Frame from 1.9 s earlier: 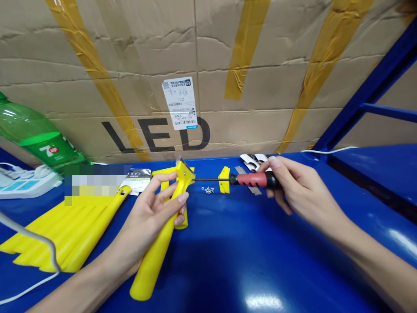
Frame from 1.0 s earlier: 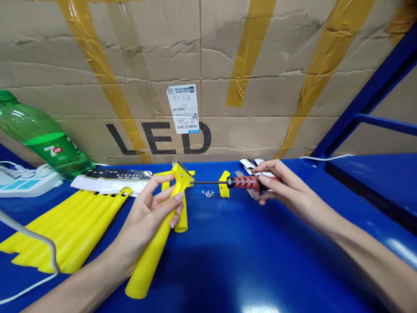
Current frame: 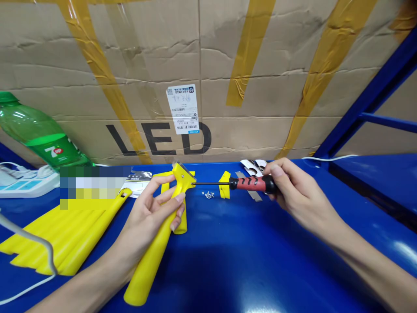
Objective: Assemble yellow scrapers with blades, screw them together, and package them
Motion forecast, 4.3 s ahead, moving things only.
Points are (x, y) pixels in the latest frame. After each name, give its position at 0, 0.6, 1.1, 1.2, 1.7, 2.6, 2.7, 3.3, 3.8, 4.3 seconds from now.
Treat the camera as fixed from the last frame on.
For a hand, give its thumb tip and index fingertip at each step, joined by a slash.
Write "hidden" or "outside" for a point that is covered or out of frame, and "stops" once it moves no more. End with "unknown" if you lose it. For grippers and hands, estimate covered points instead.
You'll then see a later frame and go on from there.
yellow scraper: (158, 238) (158, 234) (159, 237) (158, 234) (162, 229) (165, 236) (165, 233) (155, 236) (156, 240) (158, 241)
red and black screwdriver: (249, 184) (246, 180) (249, 184) (249, 182) (250, 178) (252, 182) (251, 183) (257, 176) (255, 180) (253, 182)
right hand: (268, 168)/(263, 174) (261, 177)/(262, 171) (267, 165)/(265, 175) (264, 170)/(261, 172) (262, 177)/(259, 171) (263, 189)/(255, 176) (259, 193)/(252, 178) (264, 184)/(262, 169) (263, 189)/(263, 174) (262, 185)/(258, 175)

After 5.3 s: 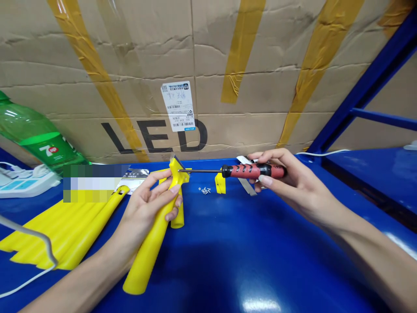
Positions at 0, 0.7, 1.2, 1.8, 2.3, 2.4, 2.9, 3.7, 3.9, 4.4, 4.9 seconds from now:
red and black screwdriver: (242, 171) (246, 173) (249, 171) (249, 175) (241, 173) (243, 170) (248, 175) (249, 177) (243, 175) (248, 173) (248, 175)
left hand: (186, 188)/(175, 177) (188, 189)/(179, 179) (188, 189)/(178, 178) (192, 190)/(181, 178) (185, 186)/(174, 175) (186, 188)/(176, 177) (188, 188)/(175, 178) (193, 192)/(179, 182) (187, 188)/(174, 178) stops
right hand: (258, 172)/(257, 164) (266, 165)/(262, 159) (266, 170)/(265, 162) (272, 161)/(265, 162) (260, 174)/(257, 163) (263, 170)/(261, 163) (269, 160)/(263, 168) (270, 160)/(265, 169) (259, 174)/(257, 164) (265, 165)/(262, 165) (262, 171)/(253, 168)

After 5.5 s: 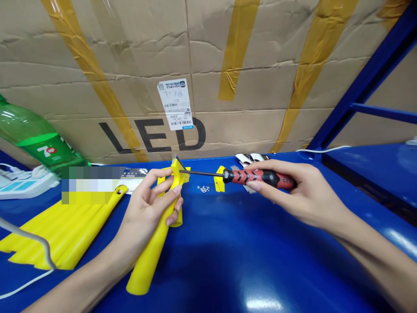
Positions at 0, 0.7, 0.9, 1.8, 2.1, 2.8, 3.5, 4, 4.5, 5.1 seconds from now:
yellow scraper: (159, 228) (159, 214) (173, 203) (216, 197) (219, 203) (221, 200) (195, 169) (208, 172) (234, 165) (243, 188)
red and black screwdriver: (245, 177) (259, 161) (270, 165) (253, 196) stops
black and white packaging card: hidden hidden hidden (265, 164) (263, 163) (283, 158) (232, 178) (232, 181) (246, 180) (234, 191)
left hand: (185, 187)/(173, 177) (183, 173)/(172, 159) (198, 166)/(180, 146) (237, 164)/(233, 165) (239, 168)/(236, 169) (234, 169)/(227, 162) (195, 163)/(186, 150) (205, 169)/(197, 150) (206, 164)/(181, 133) (202, 166)/(200, 159)
right hand: (248, 182)/(244, 173) (264, 154)/(254, 158) (267, 158)/(268, 159) (268, 172)/(257, 163) (267, 168)/(257, 161) (289, 144)/(298, 160) (232, 186)/(245, 190) (233, 191)/(237, 159) (241, 171)/(234, 165) (229, 183)/(222, 179)

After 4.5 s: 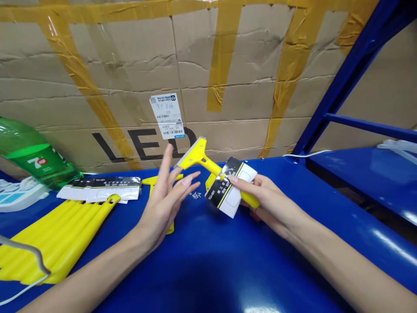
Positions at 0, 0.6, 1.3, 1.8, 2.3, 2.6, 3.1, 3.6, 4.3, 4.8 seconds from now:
yellow scraper: (220, 173) (227, 195) (185, 189) (175, 191) (116, 199) (62, 215) (95, 231) (93, 232) (90, 239) (97, 235)
black and white packaging card: (231, 187) (220, 198) (207, 157) (206, 162) (164, 166) (121, 179) (126, 191) (126, 191) (119, 191) (114, 187)
left hand: (193, 174)/(171, 145) (190, 175)/(189, 168) (167, 158)/(184, 168) (190, 185)/(193, 173) (131, 203)/(142, 178) (82, 218)/(85, 208) (108, 218)/(105, 213) (120, 207)/(119, 208) (89, 198)/(76, 206) (97, 198)/(81, 202)
right hand: (225, 179)/(221, 173) (214, 191)/(209, 186) (206, 151)/(205, 150) (208, 159)/(214, 160) (162, 167)/(164, 164) (120, 177)/(122, 179) (126, 185)/(128, 183) (141, 192)/(140, 190) (113, 219)/(118, 213) (114, 208)/(114, 204)

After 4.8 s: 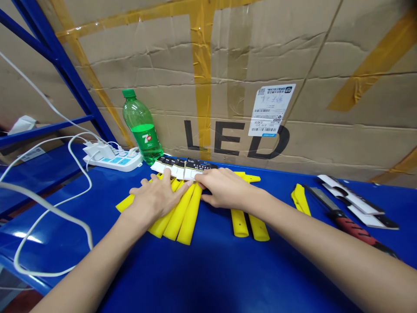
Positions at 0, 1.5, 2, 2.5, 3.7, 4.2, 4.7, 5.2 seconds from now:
yellow scraper: (192, 213) (212, 200) stops
black and white packaging card: (199, 171) (209, 170) stops
yellow scraper handle: (238, 217) (272, 182) (274, 193) (285, 201) (274, 195) (276, 197) stops
metal scraper blade: (324, 200) hidden (337, 200) (339, 201) (366, 200) (351, 207) (359, 206) (340, 205)
left hand: (191, 179)/(170, 177) (281, 190)/(288, 171) (286, 201)/(282, 188) (300, 210)/(295, 196) (292, 203)/(289, 192) (291, 203)/(289, 193) (294, 204)/(289, 193) (299, 207)/(293, 199)
right hand: (203, 192)/(202, 189) (332, 200)/(323, 199) (344, 203)/(337, 198) (345, 207)/(344, 204) (347, 193)/(336, 203) (337, 200)/(337, 196) (339, 200)/(355, 204) (334, 202)/(332, 196)

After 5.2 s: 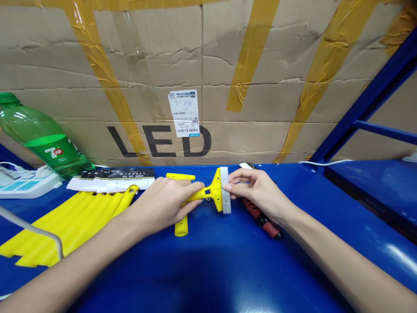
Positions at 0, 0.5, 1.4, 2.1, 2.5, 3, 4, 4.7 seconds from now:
yellow scraper handle: (194, 195) (195, 197) (185, 190) (187, 191) (187, 193) (189, 192) (191, 192) (192, 194)
metal scraper blade: (225, 190) (225, 194) (213, 186) (216, 188) (216, 189) (220, 186) (223, 182) (224, 185)
yellow clamp plate: hidden hidden (225, 189) (235, 167) (230, 179) (219, 188) (219, 189) (219, 192)
left hand: (201, 199)/(202, 192) (203, 203)/(198, 202) (193, 195)/(187, 193) (196, 197)/(195, 189) (194, 198)/(197, 187) (197, 197)/(199, 189) (196, 197)/(213, 186) (197, 198)/(214, 189)
right hand: (221, 189)/(226, 183) (218, 186)/(220, 177) (235, 195)/(227, 182) (229, 182)/(240, 180) (226, 184)/(228, 168) (215, 188)/(226, 182) (217, 189)/(220, 178) (219, 192)/(228, 180)

